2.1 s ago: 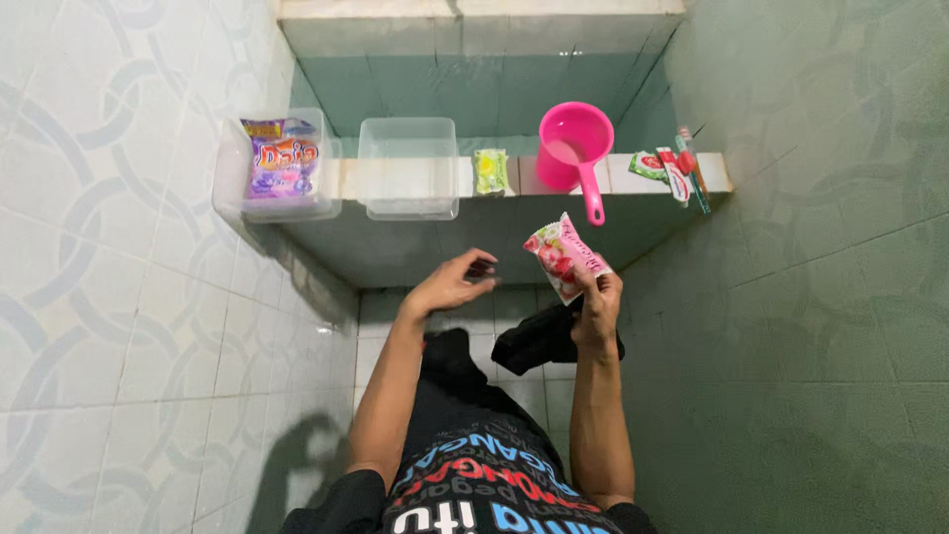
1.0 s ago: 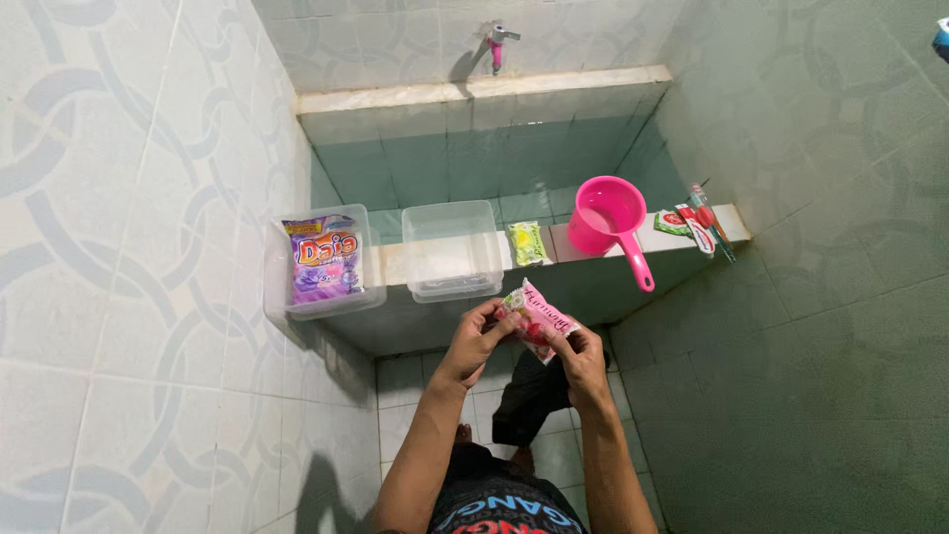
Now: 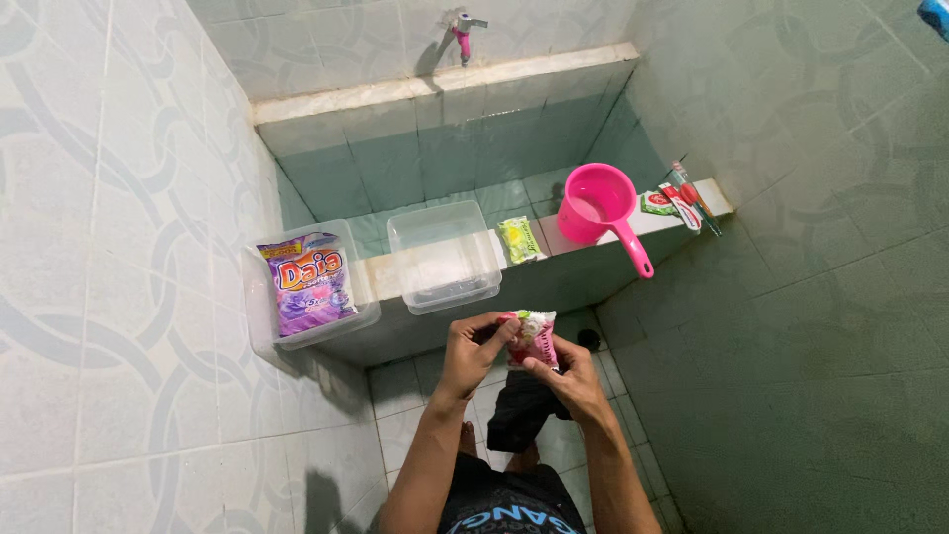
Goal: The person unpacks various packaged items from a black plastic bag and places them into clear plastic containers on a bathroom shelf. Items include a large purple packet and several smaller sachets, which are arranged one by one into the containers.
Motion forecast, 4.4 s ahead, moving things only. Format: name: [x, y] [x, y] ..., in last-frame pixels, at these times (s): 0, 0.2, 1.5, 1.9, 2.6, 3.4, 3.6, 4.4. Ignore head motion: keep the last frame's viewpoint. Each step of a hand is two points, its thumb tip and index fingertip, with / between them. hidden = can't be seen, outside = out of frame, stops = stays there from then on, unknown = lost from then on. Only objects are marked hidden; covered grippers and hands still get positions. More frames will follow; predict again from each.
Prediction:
pink strawberry soap packet: [531, 338] [536, 331] [562, 278] [613, 281] [649, 291] [717, 305] [719, 306] [596, 258]
black plastic bag: [522, 409] [529, 409] [531, 364] [554, 364] [566, 372] [572, 358] [570, 363] [560, 336]
left hand: [516, 324]/[522, 315] [520, 319]/[513, 280] [543, 409]/[538, 320] [543, 372]/[554, 323] [547, 346]/[524, 342] [498, 341]/[516, 316] [509, 337]/[522, 313] [533, 311]/[545, 299]
right hand: [526, 361]/[524, 340] [529, 354]/[525, 336] [554, 296]/[549, 287] [610, 300]/[600, 301] [646, 308]/[633, 302] [706, 322]/[695, 315] [709, 325]/[696, 322] [597, 268]/[598, 261]

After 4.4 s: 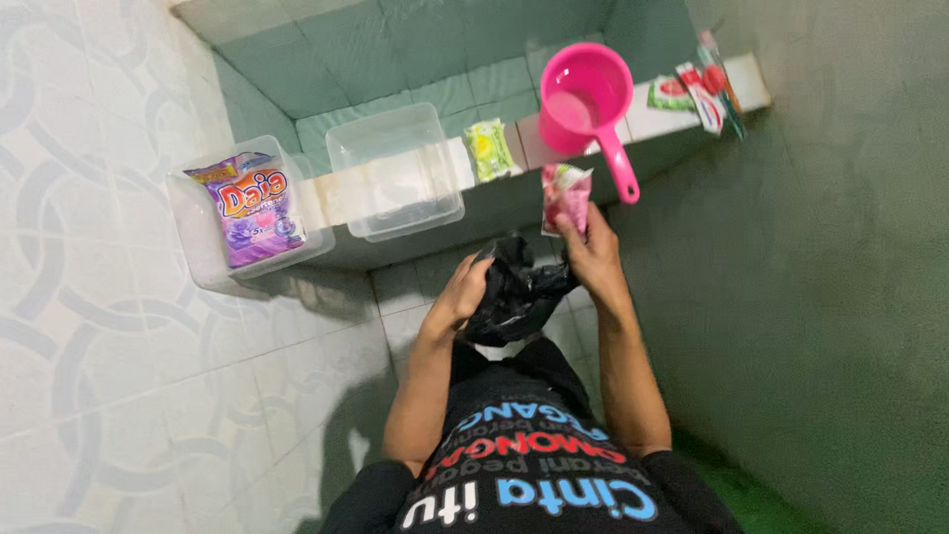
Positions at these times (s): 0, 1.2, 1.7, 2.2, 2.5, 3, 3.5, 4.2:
pink strawberry soap packet: [565, 199] [521, 152] [521, 152] [521, 152] [521, 152] [521, 152] [521, 152] [500, 151]
black plastic bag: [516, 292] [500, 266] [539, 273] [532, 250] [519, 258] [529, 240] [503, 285] [427, 340]
pink water dipper: [584, 96] [584, 96] [582, 98] [567, 53] [561, 95] [590, 35] [616, 103] [595, 92]
left hand: [488, 263]/[505, 247] [458, 259]/[472, 236] [503, 255]/[520, 259] [497, 247]/[495, 265] [484, 262]/[491, 263] [485, 239]/[506, 234] [457, 282]/[473, 279] [377, 357]/[398, 344]
right hand: [559, 216]/[564, 206] [536, 203]/[546, 185] [609, 143]/[601, 155] [591, 72]/[598, 88] [571, 88]/[587, 86] [623, 62]/[619, 84] [639, 146]/[640, 166] [477, 196]/[479, 170]

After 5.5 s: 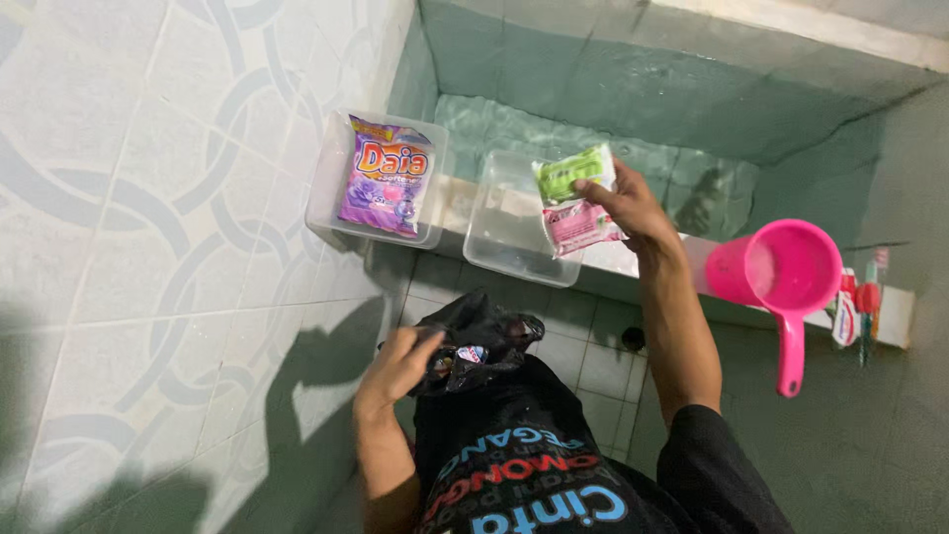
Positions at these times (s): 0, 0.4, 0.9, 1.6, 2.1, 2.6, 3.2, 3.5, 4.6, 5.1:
pink strawberry soap packet: [581, 225] hidden hidden [535, 253] [513, 242] [526, 243] [558, 220] [558, 197] [549, 205] [545, 204]
green lemon soap packet: [572, 175] [534, 185] [521, 181] [527, 193] [516, 190] stops
black plastic bag: [474, 343] [480, 327] [479, 311] [493, 305] [484, 308] [487, 302] [482, 303] [490, 309] stops
left hand: [438, 335]/[435, 348] [495, 319]/[492, 241] [487, 293]/[493, 253] [480, 283]/[492, 259] [473, 282]/[491, 260] stops
right hand: [578, 185]/[582, 160] [546, 197]/[528, 180] [522, 205]/[532, 184] [512, 206]/[533, 181] [532, 193]/[533, 212] [523, 244]/[543, 220] [545, 222]/[572, 201] [554, 200]/[576, 200] [555, 219]/[555, 213] [552, 222]/[549, 199]

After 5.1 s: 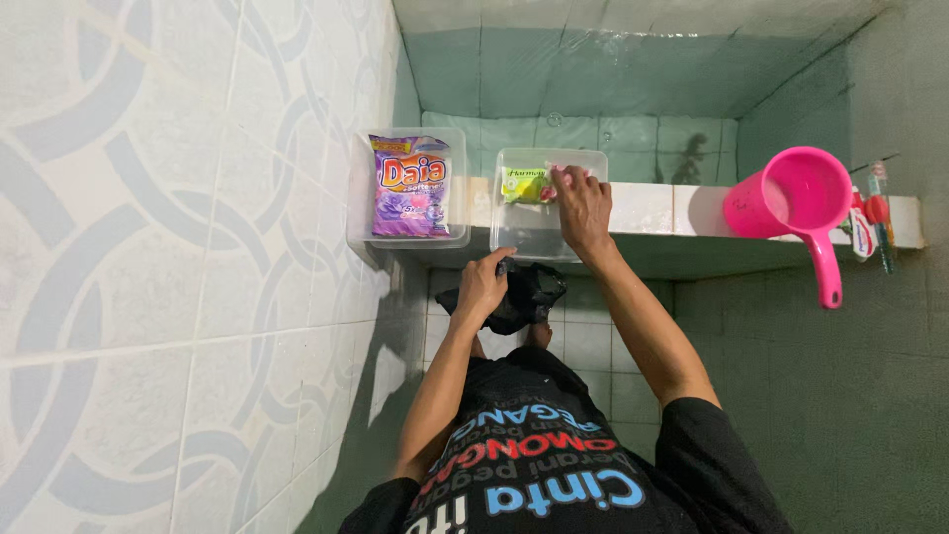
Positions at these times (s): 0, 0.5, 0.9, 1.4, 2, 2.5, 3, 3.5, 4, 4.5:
black plastic bag: [523, 297] [520, 311] [565, 325] [633, 317] [671, 336] [694, 357] [730, 405] [694, 401] [629, 363] [606, 359]
packaged yellow-green sponge: hidden hidden hidden hidden hidden [722, 347] [762, 360] [715, 352] [681, 299] [668, 271]
left hand: [503, 269]/[513, 243] [510, 286]/[501, 258] [553, 298]/[545, 308] [580, 287]/[593, 275] [664, 364]/[675, 324] [679, 350]/[683, 324] [743, 368]/[737, 349] [695, 350]/[695, 336] [632, 332]/[628, 319] [604, 335]/[599, 328]
right hand: [566, 196]/[559, 175] [592, 224]/[592, 210] [624, 318]/[622, 312] [628, 374]/[653, 327] [661, 365]/[689, 357] [731, 368]/[728, 336] [764, 384]/[777, 370] [718, 366]/[727, 326] [683, 315]/[679, 299] [668, 287]/[667, 278]

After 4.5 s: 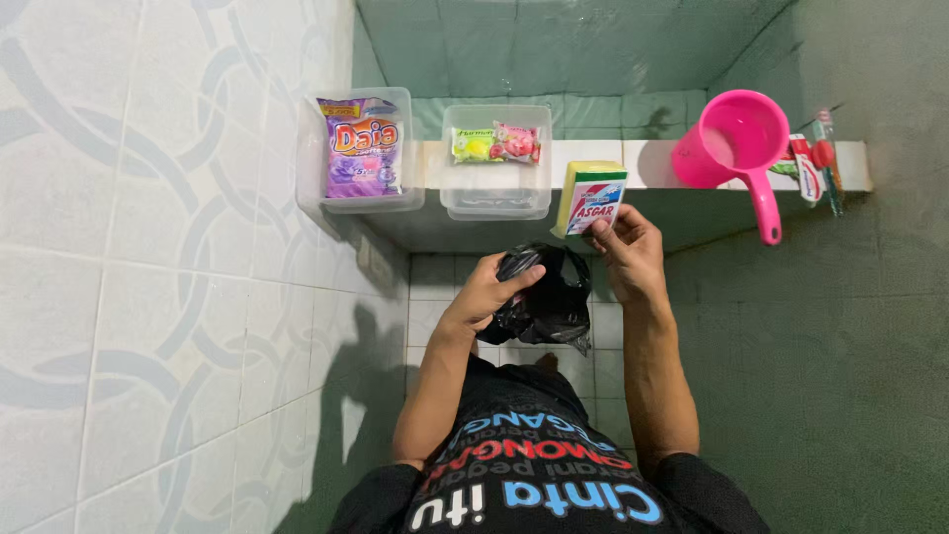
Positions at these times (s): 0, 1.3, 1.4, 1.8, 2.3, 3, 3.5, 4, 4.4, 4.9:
black plastic bag: [546, 298] [529, 263] [521, 256] [513, 255] [522, 272] [496, 250] [490, 265] [508, 270] [528, 282] [555, 336]
packaged yellow-green sponge: [590, 199] [596, 192] [597, 194] [600, 182] [511, 160] [509, 186] stops
pink strawberry soap packet: hidden hidden hidden hidden hidden hidden hidden hidden [550, 271] [570, 264]
left hand: [540, 273]/[538, 270] [507, 269]/[515, 244] [499, 269]/[507, 247] [484, 265]/[489, 241] [495, 273]/[501, 258] [469, 255]/[475, 236] [466, 266]/[474, 241] [482, 272]/[491, 242] [512, 268]/[518, 244] [545, 276]/[560, 285]
right hand: [597, 219]/[597, 213] [590, 221]/[629, 163] [591, 223]/[632, 161] [606, 207]/[634, 158] [530, 153]/[529, 139] [523, 160]/[515, 149] [522, 251]/[521, 240] [513, 284]/[497, 269] [564, 251]/[564, 247] [565, 299]/[567, 294]

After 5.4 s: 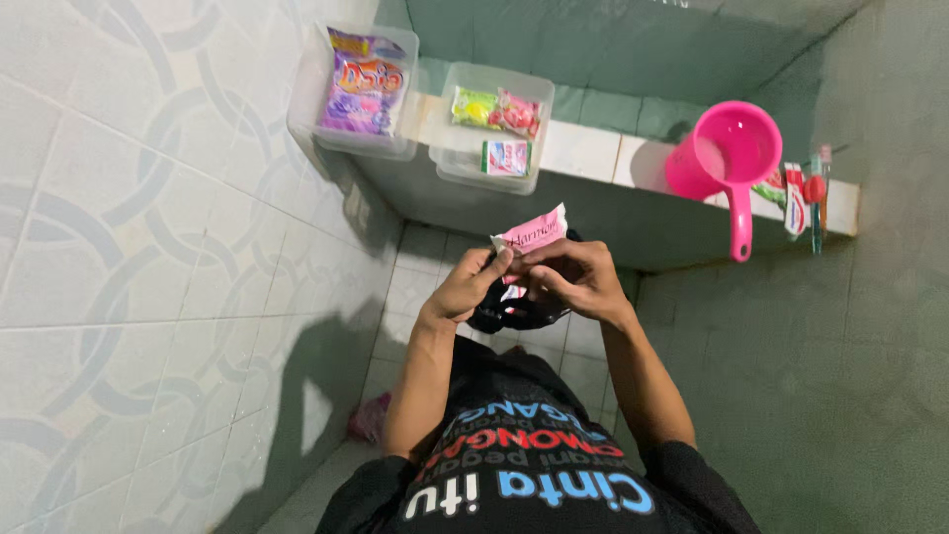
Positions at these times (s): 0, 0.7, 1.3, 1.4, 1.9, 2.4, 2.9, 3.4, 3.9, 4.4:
black plastic bag: [522, 303] [448, 242] [416, 210] [414, 203] [415, 206] [412, 207] [415, 206] [411, 198] stops
packaged yellow-green sponge: [506, 157] [506, 157] [506, 157] [506, 157] [506, 157] [506, 157] [494, 156] [497, 149] [505, 146] [494, 129]
pink strawberry soap packet: [531, 236] [463, 146] [450, 126] [448, 123] [446, 117] [437, 112] [447, 109] stops
left hand: [506, 254]/[527, 263] [436, 211]/[440, 220] [405, 192]/[414, 196] [405, 186]/[412, 193] [406, 180]/[410, 190] [405, 184]/[416, 191] [404, 181]/[414, 188] [400, 177]/[408, 185] [394, 175]/[402, 183] [398, 186]/[412, 186]
right hand: [538, 271]/[535, 259] [479, 167]/[489, 142] [465, 135]/[478, 120] [469, 133]/[476, 120] [476, 124]/[484, 116] [464, 126]/[453, 113] [502, 160]/[498, 134] [499, 148]/[502, 121] [510, 140]/[525, 137] [489, 137]/[497, 127]

